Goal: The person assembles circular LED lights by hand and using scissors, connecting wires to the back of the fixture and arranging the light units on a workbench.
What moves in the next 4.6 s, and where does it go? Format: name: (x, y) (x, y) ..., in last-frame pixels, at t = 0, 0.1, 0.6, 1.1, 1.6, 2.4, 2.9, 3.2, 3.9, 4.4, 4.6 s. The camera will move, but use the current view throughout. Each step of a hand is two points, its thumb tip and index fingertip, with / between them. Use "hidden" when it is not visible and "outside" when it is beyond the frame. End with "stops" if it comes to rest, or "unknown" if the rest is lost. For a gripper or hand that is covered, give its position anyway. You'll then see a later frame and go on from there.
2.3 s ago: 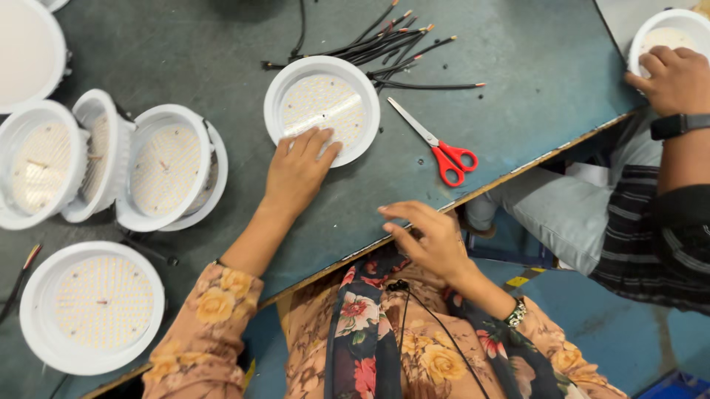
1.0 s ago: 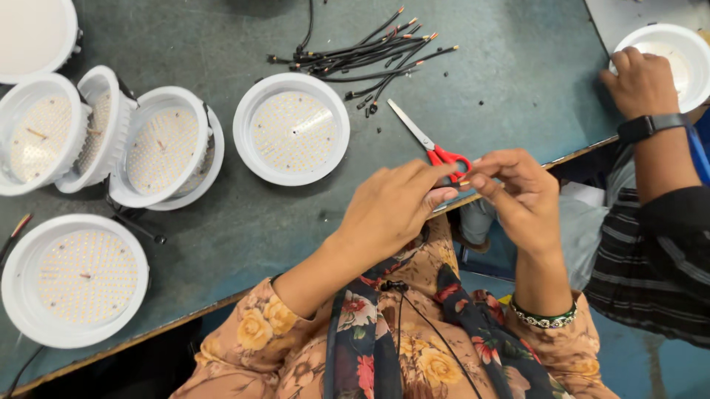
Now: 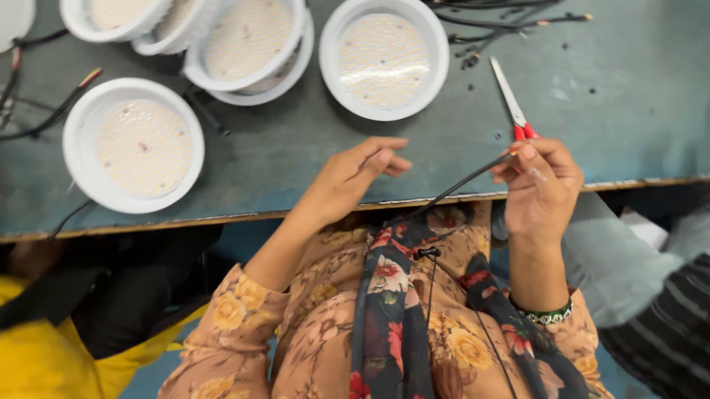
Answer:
short black cable with stripped end: (453, 190) (450, 183) (462, 186) (498, 193) (483, 205) (476, 214) (449, 199) (452, 207) (472, 209) stops
left hand: (390, 152)/(405, 142) (387, 182)/(396, 168) (403, 218)/(407, 214) (278, 259)/(274, 241) (348, 234)/(340, 226) (267, 223)/(257, 166) (464, 220)/(466, 183) (448, 213)/(450, 203) (411, 226)/(413, 218) (405, 229)/(407, 224) (400, 228)/(404, 226)
right hand: (529, 148)/(523, 149) (532, 147)/(525, 147) (543, 147)/(541, 155) (574, 155)/(569, 159) (565, 171)/(560, 180) (555, 175)/(544, 182) (536, 177)/(525, 172) (537, 188)/(523, 182) (569, 188)/(564, 191) (562, 178)/(558, 184) (569, 180)/(564, 185)

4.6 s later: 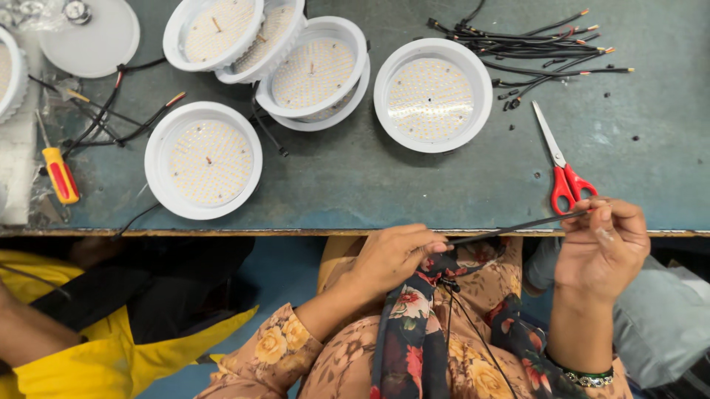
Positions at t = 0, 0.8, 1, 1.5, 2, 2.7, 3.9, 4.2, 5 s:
short black cable with stripped end: (506, 231) (487, 225) (443, 218) (445, 225) (445, 229) (454, 224) (453, 217) (448, 217) (460, 217)
left hand: (439, 247)/(442, 246) (431, 242)/(437, 225) (448, 229)/(453, 211) (443, 228)/(449, 222) (443, 230)/(452, 223) (444, 233)/(452, 223) (428, 225)/(435, 217) (428, 224)/(434, 216) (394, 230)/(399, 227)
right hand: (606, 208)/(602, 214) (584, 203)/(579, 205) (521, 208)/(519, 203) (524, 206)/(521, 202) (514, 212)/(507, 207) (527, 199)/(527, 197) (530, 206)/(514, 199) (530, 202)/(519, 200) (546, 201)/(545, 202)

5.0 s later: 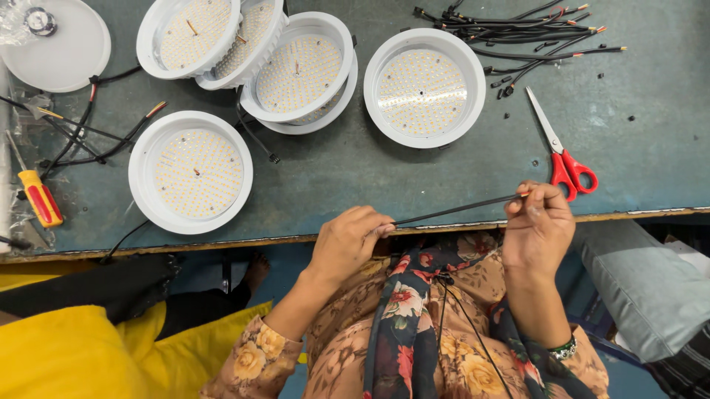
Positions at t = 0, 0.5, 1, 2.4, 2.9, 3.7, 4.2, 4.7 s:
short black cable with stripped end: (449, 211) (426, 201) (478, 192) (445, 216) (418, 226) (404, 224) (407, 227) (410, 232)
left hand: (383, 227)/(388, 223) (364, 209)/(369, 201) (408, 233)/(410, 226) (443, 219)/(445, 212) (412, 227)/(416, 221) (385, 228)/(388, 217) (394, 235)/(398, 222) (392, 242)/(394, 231)
right hand: (537, 191)/(536, 193) (518, 194)/(515, 192) (506, 206)/(488, 195) (477, 214)/(466, 212) (460, 213)/(451, 214) (460, 218)/(444, 218) (460, 215)/(448, 216) (460, 217)/(451, 218)

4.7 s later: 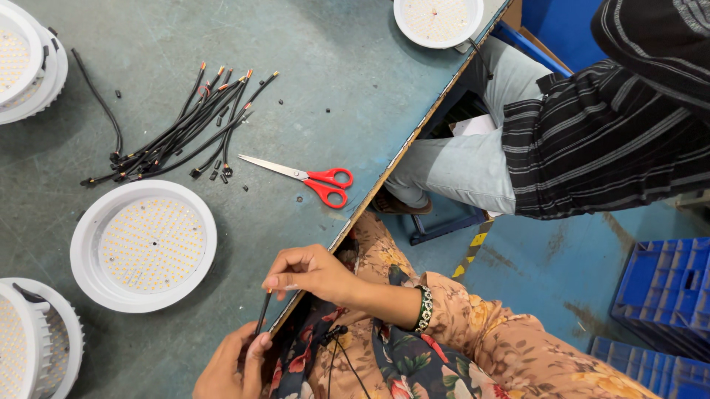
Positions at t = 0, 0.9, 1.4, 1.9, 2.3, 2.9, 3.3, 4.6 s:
short black cable with stripped end: (260, 324) (270, 316) (266, 316) (240, 326) (208, 339) (188, 362) (200, 361) (126, 360)
left hand: (263, 339)/(258, 327) (264, 340)/(260, 335) (261, 338)/(258, 332) (243, 344)/(239, 338) (237, 330)/(247, 325) (244, 314)/(249, 306) (246, 323)/(250, 314) (165, 324)/(141, 307)
right hand: (273, 281)/(271, 285) (277, 257)/(268, 260) (278, 254)/(268, 258) (270, 268)/(266, 268) (278, 250)/(280, 251) (272, 268)/(274, 268) (276, 282)/(271, 278) (317, 203)/(312, 206)

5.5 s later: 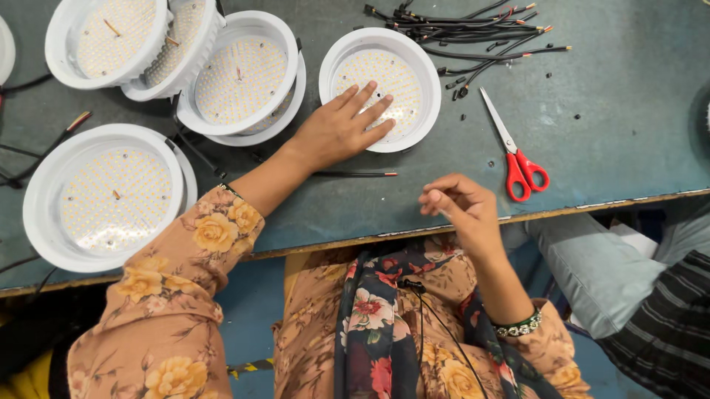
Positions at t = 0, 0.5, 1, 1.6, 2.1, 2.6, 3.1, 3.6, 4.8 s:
round white LED light fixture: (379, 90) (392, 99) (365, 109) (382, 81) (382, 81) (382, 81) (368, 77) (393, 120) (333, 180)
short black cable with stripped end: (327, 174) (327, 174) (327, 174) (369, 193) (409, 228) (416, 247) (617, 137) (508, 208) (467, 167)
red-handled scissors: (513, 151) (513, 151) (513, 151) (513, 151) (513, 151) (513, 151) (513, 151) (513, 151) (500, 130)
left hand: (370, 132)/(386, 119) (374, 139)/(363, 108) (351, 157)/(371, 140) (388, 190)/(387, 181) (411, 199)/(409, 186) (444, 198)/(434, 185) (344, 128)/(360, 102) (385, 157)/(378, 139) (332, 201)/(329, 184)
right hand: (436, 195)/(432, 190) (461, 187)/(456, 185) (477, 172)/(472, 173) (436, 196)/(429, 187) (450, 188)/(444, 184) (433, 198)/(432, 196) (669, 61)/(667, 65) (470, 183)/(475, 174) (488, 117)/(500, 104)

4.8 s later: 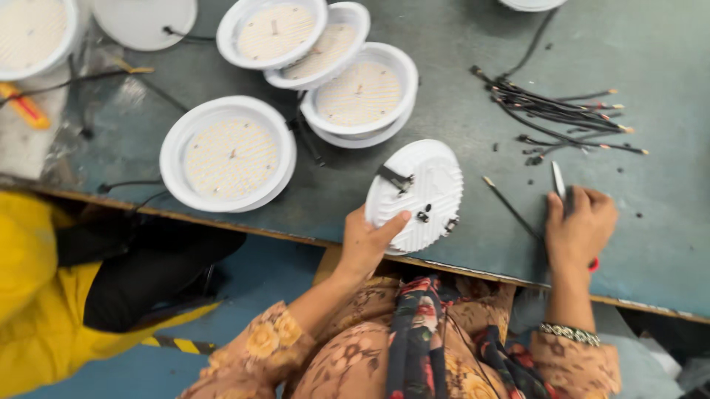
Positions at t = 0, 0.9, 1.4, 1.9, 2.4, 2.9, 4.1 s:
round white LED light fixture: (414, 197) (445, 189) (453, 193) (455, 193) (467, 209) (461, 254) (453, 223)
red-handled scissors: (567, 212) (499, 251) (500, 250) (504, 253) (508, 279) (507, 317) (503, 305)
left hand: (406, 215)/(406, 200) (434, 220)/(432, 209) (439, 226)/(434, 214) (444, 227)/(440, 213) (446, 255)/(451, 226) (451, 326)/(458, 280) (429, 264)/(431, 236)
right hand: (556, 198)/(572, 190) (477, 244)/(478, 240) (476, 238)/(483, 232) (477, 238)/(486, 236) (475, 245)/(479, 242) (470, 304)/(462, 283) (464, 252)/(448, 241)

